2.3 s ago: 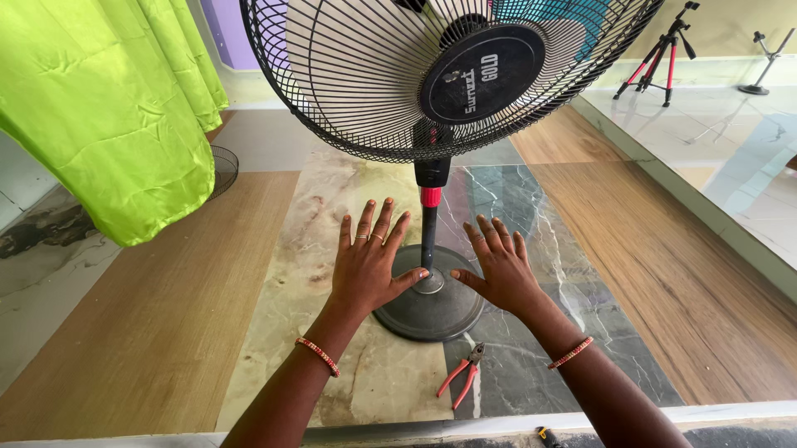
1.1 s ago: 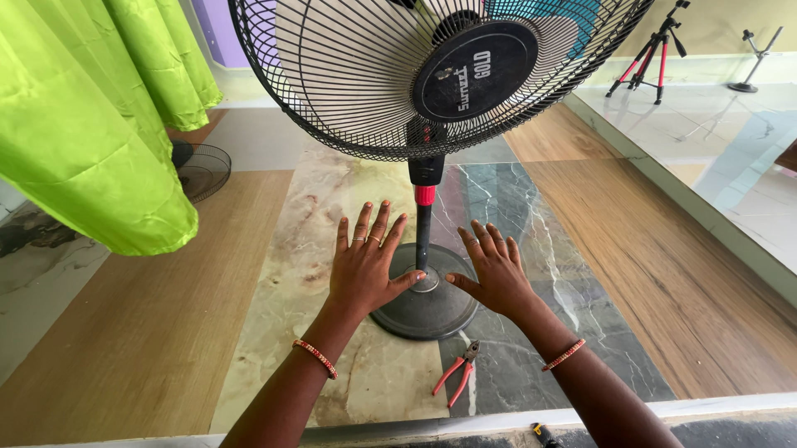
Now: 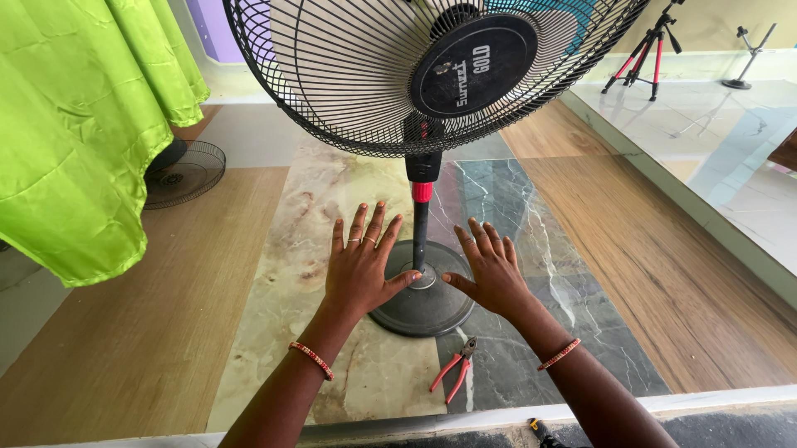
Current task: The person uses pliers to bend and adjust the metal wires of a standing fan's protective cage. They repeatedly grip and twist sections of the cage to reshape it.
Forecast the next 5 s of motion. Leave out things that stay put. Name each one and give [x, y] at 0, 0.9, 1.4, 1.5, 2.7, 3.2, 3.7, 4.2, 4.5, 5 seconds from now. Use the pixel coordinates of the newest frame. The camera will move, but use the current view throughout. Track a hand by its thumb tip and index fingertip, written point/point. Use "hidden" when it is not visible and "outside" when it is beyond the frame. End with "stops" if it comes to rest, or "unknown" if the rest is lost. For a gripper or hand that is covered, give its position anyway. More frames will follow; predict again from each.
red-handled pliers: [460, 363] [460, 363] [460, 363] [460, 363] [460, 363] [460, 363] [472, 374] [469, 377] [474, 373] [467, 347]
left hand: [420, 274]/[398, 214] [431, 292]/[412, 236] [436, 322]/[421, 271] [436, 326]/[422, 275] [444, 388]/[436, 348] [447, 424]/[439, 380] [442, 444]/[436, 404] outside/[438, 418] outside/[440, 417] [437, 411]/[428, 384]
right hand: [442, 279]/[459, 228] [441, 293]/[459, 246] [441, 318]/[459, 277] [441, 320]/[460, 280] [456, 398]/[478, 377] [461, 428]/[481, 425] [458, 441]/[480, 439] [463, 439]/[476, 439] [470, 423]/[473, 426] [464, 397]/[461, 404]

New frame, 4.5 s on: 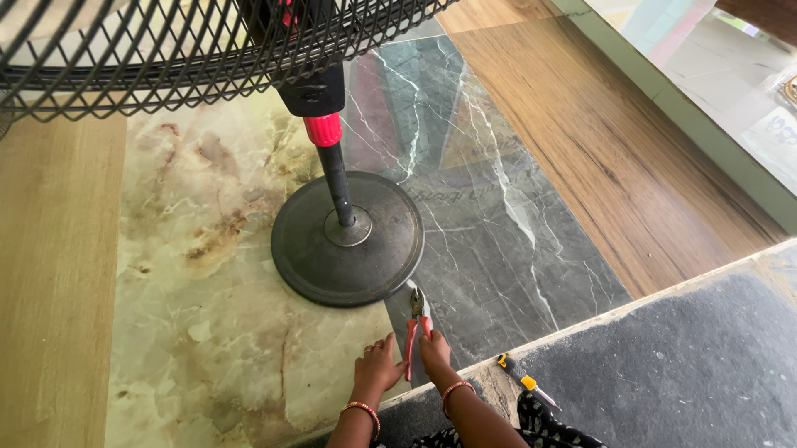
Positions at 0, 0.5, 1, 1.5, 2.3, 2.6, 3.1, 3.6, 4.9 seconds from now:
red-handled pliers: [418, 327] [403, 310] [401, 322] [509, 439] [602, 325] [660, 159] outside outside hidden
left hand: [406, 366]/[390, 333] [385, 333]/[371, 307] [370, 280]/[362, 270] [399, 264]/[404, 260] [447, 221]/[465, 176] [480, 172]/[485, 146] unknown
right hand: [421, 332]/[424, 333] [411, 313]/[409, 319] [420, 273]/[417, 281] [434, 308]/[427, 294] [511, 318]/[498, 301] [569, 216]/[510, 129] outside outside unknown

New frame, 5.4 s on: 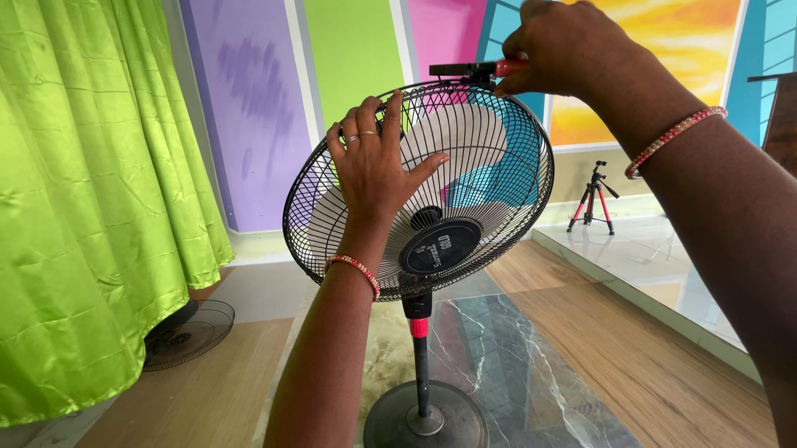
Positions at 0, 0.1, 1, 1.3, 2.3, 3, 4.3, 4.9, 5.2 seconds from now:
red-handled pliers: [503, 68] [502, 71] [497, 93] [517, 87] [508, 80] [515, 92] [512, 72] [482, 66] [471, 64]
left hand: [449, 155]/[394, 95] [449, 156]/[394, 96] [449, 158]/[398, 96] [449, 157]/[396, 93] [447, 159]/[404, 107] [437, 91]/[400, 75] [418, 83]/[422, 71] [421, 89]/[425, 75] [422, 90]/[428, 74]
right hand: [501, 95]/[513, 53] [502, 101]/[507, 57] [484, 115]/[512, 104] [513, 116]/[527, 84] [532, 112]/[528, 77] [528, 107]/[528, 105] [498, 84]/[509, 73] unknown

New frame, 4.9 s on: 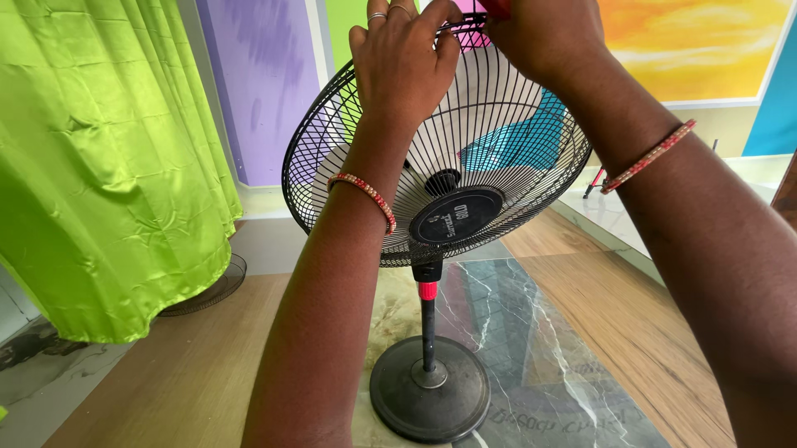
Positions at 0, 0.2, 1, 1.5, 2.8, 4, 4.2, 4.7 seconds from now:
red-handled pliers: [513, 10] [501, 8] [509, 16] [501, 25] [495, 12] [559, 40] [562, 28] [573, 20]
left hand: [443, 36]/[449, 19] [444, 37]/[452, 18] [443, 40]/[445, 24] [434, 35]/[440, 21] [434, 43]/[452, 22] [451, 43]/[469, 10] [452, 45]/[470, 10] [455, 50]/[472, 10]

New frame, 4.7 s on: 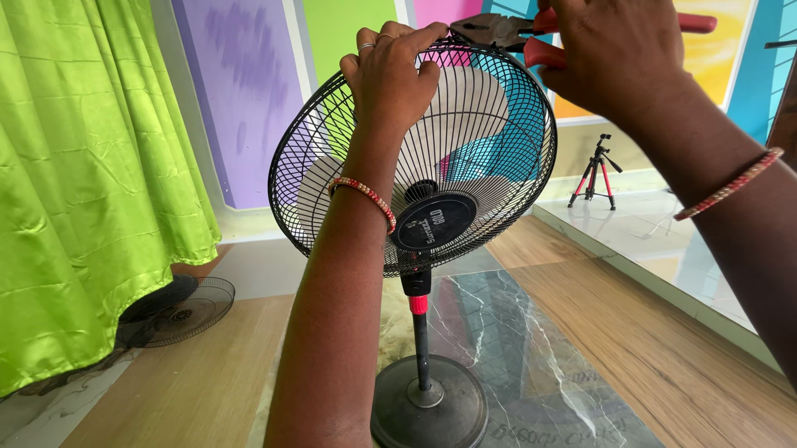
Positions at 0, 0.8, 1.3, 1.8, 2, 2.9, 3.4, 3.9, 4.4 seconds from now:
red-handled pliers: [538, 39] [514, 63] [499, 63] [506, 68] [534, 47] [537, 36] [533, 34] [530, 62] [509, 94]
right hand: [541, 60]/[552, 17] [522, 87]/[531, 73] [478, 123]/[523, 83] [501, 123]/[520, 92] [540, 102]/[546, 67] [568, 71]/[559, 46] [550, 71]/[551, 50] [533, 97]/[541, 90] [513, 121]/[500, 131]

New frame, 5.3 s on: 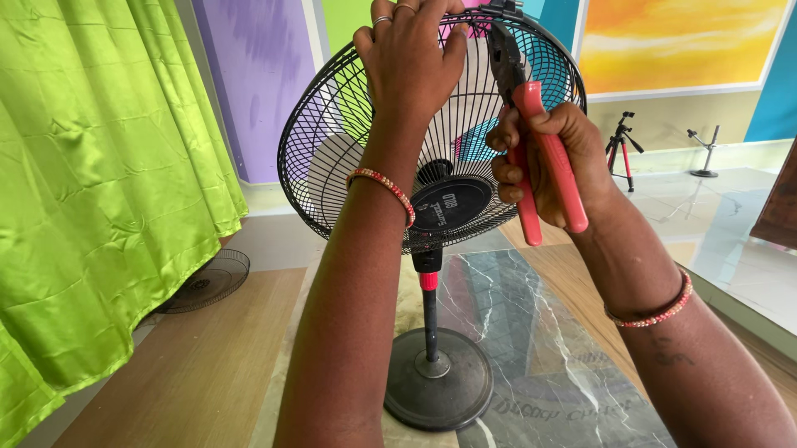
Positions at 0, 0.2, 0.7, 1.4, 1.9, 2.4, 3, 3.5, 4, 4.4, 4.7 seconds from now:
red-handled pliers: [524, 107] [514, 127] [547, 128] [570, 104] [585, 83] [590, 70] [585, 65] [586, 45] [557, 38] [620, 40] [627, 36]
left hand: [461, 29]/[454, 8] [462, 36]/[450, 10] [457, 30]/[446, 9] [469, 12]/[452, 5] [474, 18]/outside [470, 8]/outside [471, 14]/[456, 2] [471, 16]/[458, 1] [478, 11]/outside [477, 35]/[458, 1] [485, 34]/[463, 2]
right hand: [537, 118]/[518, 135] [527, 148]/[513, 157] [524, 166]/[548, 166] [555, 142]/[583, 133] [573, 128]/[599, 108] [575, 119]/[607, 94] [581, 110]/[612, 88] [583, 67]/[630, 56] [563, 83]/[600, 65] [630, 79]/[643, 65] [639, 73]/[660, 62]

